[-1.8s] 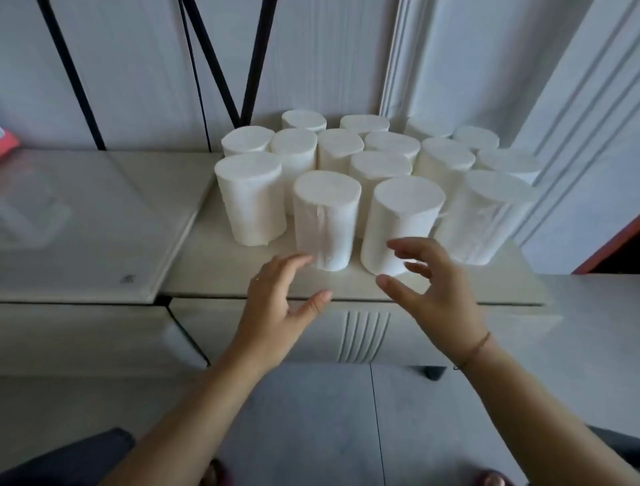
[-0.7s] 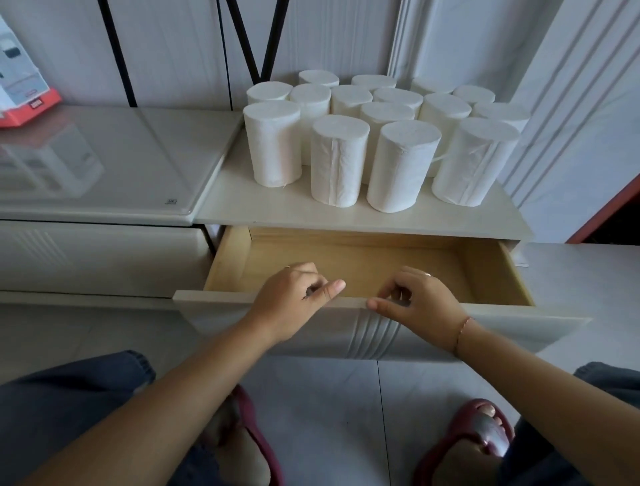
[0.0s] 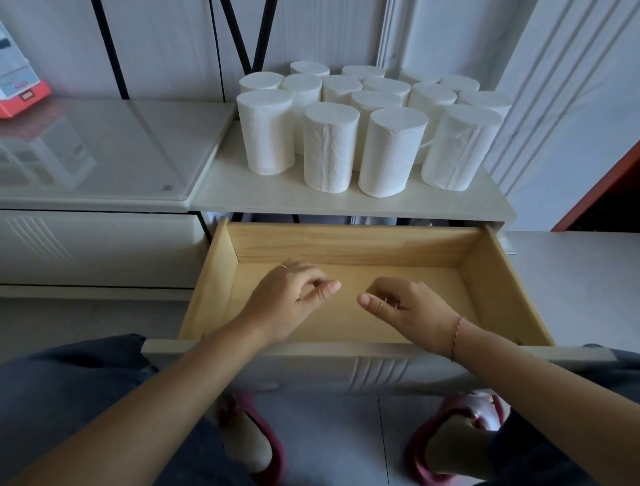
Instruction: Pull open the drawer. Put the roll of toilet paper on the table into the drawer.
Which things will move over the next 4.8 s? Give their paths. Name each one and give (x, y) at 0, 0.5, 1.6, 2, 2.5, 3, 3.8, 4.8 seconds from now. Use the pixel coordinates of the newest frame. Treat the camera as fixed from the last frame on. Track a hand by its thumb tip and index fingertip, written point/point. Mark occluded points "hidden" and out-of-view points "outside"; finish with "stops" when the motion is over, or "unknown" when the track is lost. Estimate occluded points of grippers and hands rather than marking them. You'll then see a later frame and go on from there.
white toilet paper roll: (391, 151) (391, 151) (319, 247) (312, 254) (253, 246) (246, 232) stops
white toilet paper roll: (329, 147) (329, 147) (329, 147) (329, 147) (329, 147) (329, 147) (314, 234) (245, 280)
left hand: (338, 281)/(330, 290) (283, 206)/(273, 190) (262, 208)/(255, 193) (259, 215)/(254, 193) (252, 225)/(242, 194) stops
right hand: (359, 296)/(367, 306) (375, 158)/(436, 124) (309, 270)/(330, 230) (322, 237)/(333, 238) (262, 236)/(272, 254) (318, 163)/(353, 149) (311, 270)/(310, 227) (254, 275)/(258, 276)

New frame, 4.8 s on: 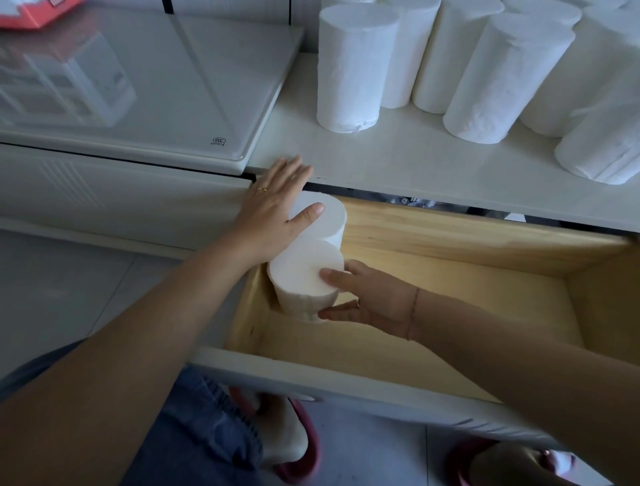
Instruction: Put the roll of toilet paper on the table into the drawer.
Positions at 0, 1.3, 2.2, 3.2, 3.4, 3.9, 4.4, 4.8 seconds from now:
white toilet paper roll: (354, 68) (336, 77) (400, 273) (299, 338) (286, 337) (275, 341) stops
white toilet paper roll: (505, 78) (505, 78) (505, 78) (505, 78) (505, 78) (505, 78) (505, 79) (478, 107)
left hand: (319, 202)/(309, 162) (319, 204)/(308, 163) (318, 205)/(307, 161) (319, 211)/(307, 161) (318, 211)/(306, 162) (328, 220)/(316, 167) (342, 225)/(332, 174) (345, 226)/(333, 173)
right hand: (317, 274)/(317, 269) (322, 86)/(353, 46) (411, 310)/(402, 246) (301, 330)/(313, 336) (286, 326)/(305, 330) (450, 144)/(470, 138) (474, 84)/(517, 66) (448, 128)/(470, 91)

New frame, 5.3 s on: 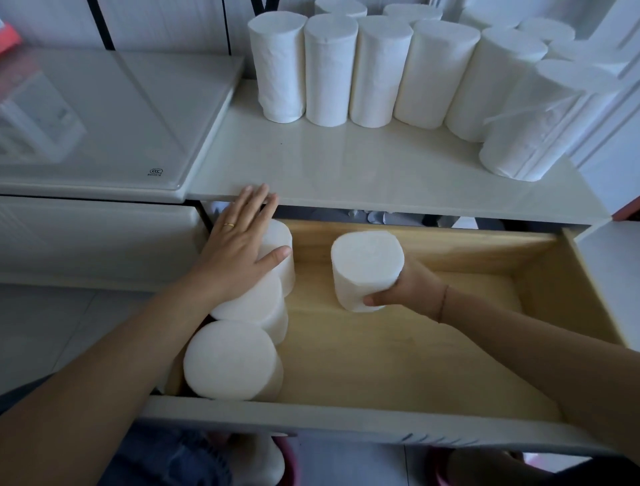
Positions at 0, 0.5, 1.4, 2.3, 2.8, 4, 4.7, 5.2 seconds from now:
white toilet paper roll: (366, 270) (358, 273) (341, 262) stops
white toilet paper roll: (545, 120) (545, 120) (545, 120) (420, 218) (389, 289) (321, 309) stops
white toilet paper roll: (588, 56) (588, 56) (588, 56) (588, 56) (588, 56) (588, 56) (606, 78) (547, 122)
left hand: (287, 244)/(273, 192) (295, 240)/(280, 187) (319, 253)/(309, 198) (327, 247)/(320, 216) (320, 242)/(322, 215) (329, 237)/(319, 191) (398, 221)/(386, 184) (391, 226)/(382, 182)
right hand: (366, 304)/(366, 247) (365, 258)/(363, 271) (523, 138)/(565, 141) (407, 260)/(401, 210) (405, 312)/(382, 278) (500, 132)/(537, 126) (529, 96)/(601, 79) (475, 152)/(527, 119)

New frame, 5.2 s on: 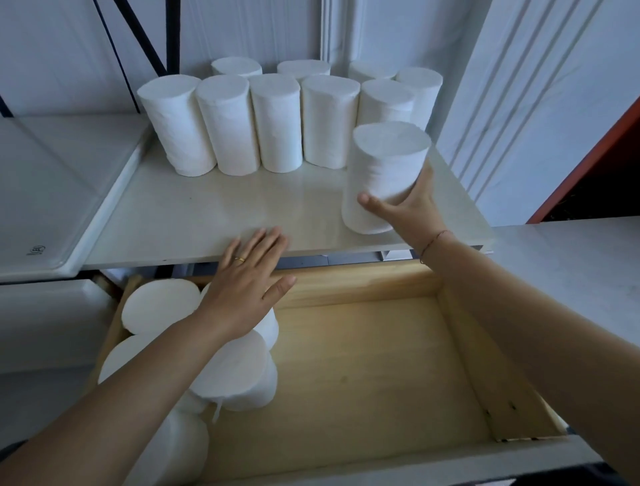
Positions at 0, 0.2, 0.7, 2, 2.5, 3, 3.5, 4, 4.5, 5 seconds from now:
white toilet paper roll: (383, 177) (358, 181) (311, 317) (222, 437) stops
white toilet paper roll: (385, 105) (385, 105) (385, 105) (385, 105) (377, 130) (374, 142) (336, 310) (325, 316) (301, 307) (303, 305)
left hand: (291, 273)/(283, 228) (269, 284)/(260, 237) (234, 315)/(227, 266) (233, 319)/(232, 274) (270, 265)/(262, 223) (273, 269)/(264, 226) (245, 313)/(237, 262) (251, 324)/(250, 275) (261, 327)/(263, 277) (278, 296)/(274, 248)
right hand: (359, 194)/(409, 156) (352, 202)/(361, 156) (336, 349)/(312, 291) (235, 438)/(247, 433) (360, 145)/(388, 100) (370, 132)/(390, 101) (350, 334)/(343, 284) (338, 338)/(334, 279) (321, 319)/(311, 276) (309, 208)/(340, 151)

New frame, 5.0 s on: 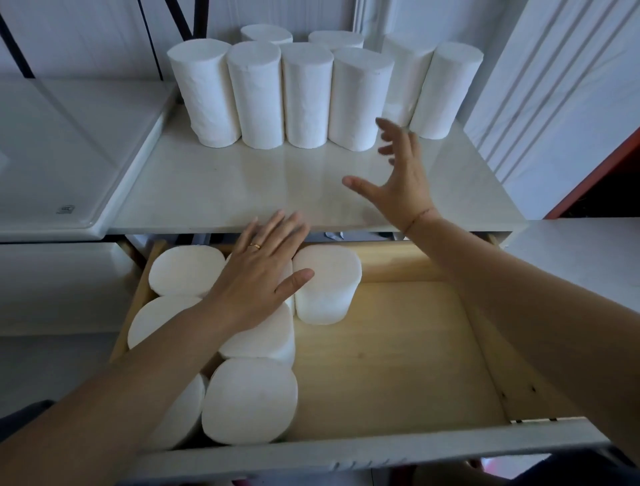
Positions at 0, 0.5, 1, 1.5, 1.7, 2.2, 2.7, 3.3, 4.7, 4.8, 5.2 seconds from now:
white toilet paper roll: (359, 99) (358, 96) (384, 141) (440, 224) (444, 242) (399, 295) (384, 315) (331, 332) stops
white toilet paper roll: (307, 95) (307, 95) (307, 95) (307, 95) (307, 95) (307, 95) (307, 95) (307, 95) (309, 99) (314, 106) (381, 172)
left hand: (310, 265)/(305, 219) (306, 237)/(299, 205) (306, 247)/(297, 206) (319, 275)/(310, 231) (323, 281)/(313, 236) (324, 285)/(318, 242) (324, 294)/(322, 248) (324, 296)/(320, 247) (299, 234)/(290, 197) (297, 239)/(288, 199) (312, 267)/(304, 219)
right hand: (342, 181)/(377, 124) (347, 88)/(374, 51) (389, 147)/(416, 106) (453, 257)/(487, 197) (463, 272)/(489, 215) (409, 318)/(410, 257) (393, 311)/(389, 286) (340, 321)/(340, 330) (306, 82)/(317, 58) (317, 91)/(325, 65) (394, 166)/(404, 127)

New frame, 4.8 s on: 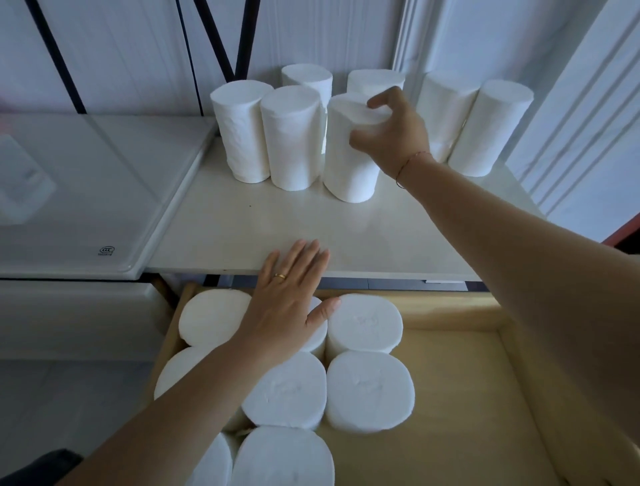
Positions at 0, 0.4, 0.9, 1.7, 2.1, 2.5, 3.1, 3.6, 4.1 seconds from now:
white toilet paper roll: (354, 147) (434, 228) (465, 363) (456, 467) (377, 467) stops
white toilet paper roll: (293, 137) (293, 137) (293, 137) (293, 137) (293, 137) (293, 137) (297, 138) (285, 148) (440, 242)
left hand: (336, 294)/(325, 246) (353, 328)/(343, 271) (360, 357)/(354, 297) (359, 356)/(352, 298) (359, 357)/(352, 298) (353, 350)/(344, 288) (295, 275)/(286, 232) (292, 276)/(282, 233) (355, 338)/(348, 274)
right hand: (360, 135)/(369, 108) (451, 225)/(464, 183) (489, 378)/(477, 329) (469, 460)/(449, 436) (396, 472)/(397, 475) (423, 408)/(449, 424) (275, 139)/(324, 94) (262, 136)/(300, 98) (432, 252)/(485, 191)

